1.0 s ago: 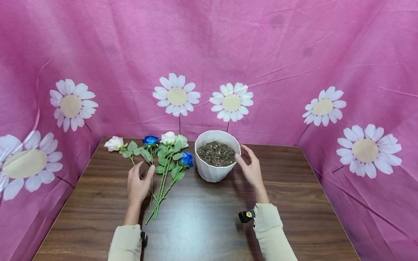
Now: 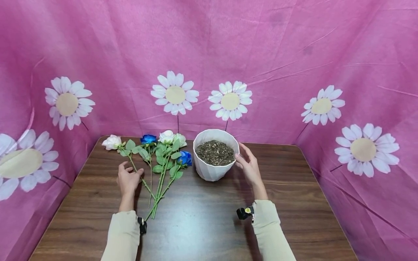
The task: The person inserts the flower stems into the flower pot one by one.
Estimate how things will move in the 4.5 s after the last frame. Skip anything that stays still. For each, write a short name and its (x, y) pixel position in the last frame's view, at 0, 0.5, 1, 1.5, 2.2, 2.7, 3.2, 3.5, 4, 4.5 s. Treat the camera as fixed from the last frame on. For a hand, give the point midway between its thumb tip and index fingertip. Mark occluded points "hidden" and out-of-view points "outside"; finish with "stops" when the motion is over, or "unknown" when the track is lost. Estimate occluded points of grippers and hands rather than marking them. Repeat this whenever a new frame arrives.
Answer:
pale pink rose: (129, 156) (129, 157) (126, 157) (118, 146) (126, 125) (135, 115) (140, 111) (146, 108) (158, 105) (178, 105)
left hand: (135, 167) (134, 169) (136, 167) (131, 157) (140, 139) (150, 130) (156, 125) (162, 123) (175, 121) (189, 121)

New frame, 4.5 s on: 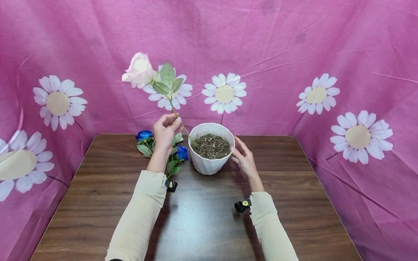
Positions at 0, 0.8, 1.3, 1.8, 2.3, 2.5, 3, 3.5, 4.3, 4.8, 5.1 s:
pale pink rose: (170, 101) (201, 97) (200, 98) (199, 101) (203, 104) (203, 104) (196, 100) stops
left hand: (183, 116) (203, 115) (203, 116) (200, 117) (201, 120) (201, 120) (198, 118) (177, 123) (161, 145) (161, 156) (162, 158)

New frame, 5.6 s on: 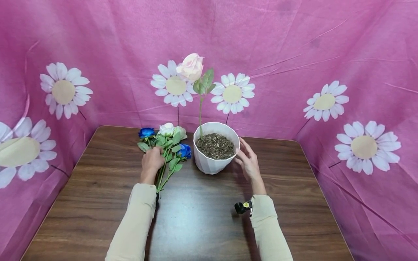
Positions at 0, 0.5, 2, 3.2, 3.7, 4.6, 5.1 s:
white rose: (165, 147) (163, 144) (153, 124) (152, 108) (168, 108) (206, 104) (219, 103)
left hand: (164, 156) (165, 153) (159, 130) (168, 114) (182, 115) (213, 113) (222, 109)

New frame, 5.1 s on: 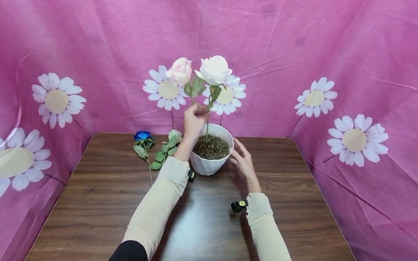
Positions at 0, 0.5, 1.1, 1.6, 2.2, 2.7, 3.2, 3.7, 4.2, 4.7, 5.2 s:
left hand: (213, 110) (217, 110) (218, 115) (218, 117) (216, 119) (214, 119) (212, 117) (188, 132) (172, 147) (166, 162) (165, 162)

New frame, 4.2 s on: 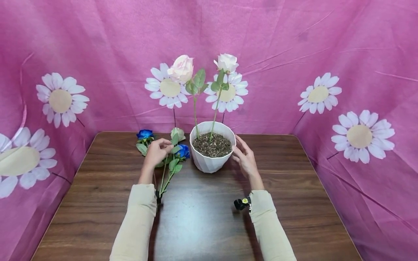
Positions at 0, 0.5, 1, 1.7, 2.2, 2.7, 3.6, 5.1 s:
pale green rose: (171, 147) (169, 150) (168, 149) (159, 138) (154, 130) (148, 122) (148, 112) (210, 109)
left hand: (175, 145) (169, 160) (168, 160) (164, 147) (162, 136) (156, 124) (161, 114) (215, 116)

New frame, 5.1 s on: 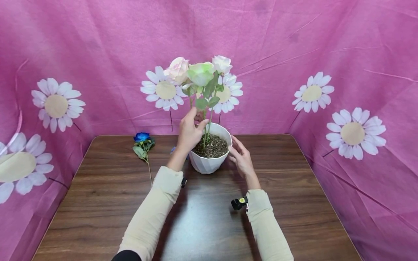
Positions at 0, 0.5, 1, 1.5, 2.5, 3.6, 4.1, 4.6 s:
blue rose with thin brownish stem: (146, 154) (146, 154) (146, 154) (146, 154) (146, 154) (146, 154) (146, 154) (136, 151)
left hand: (210, 117) (211, 119) (208, 120) (210, 121) (190, 126) (156, 157) (151, 165) (153, 166)

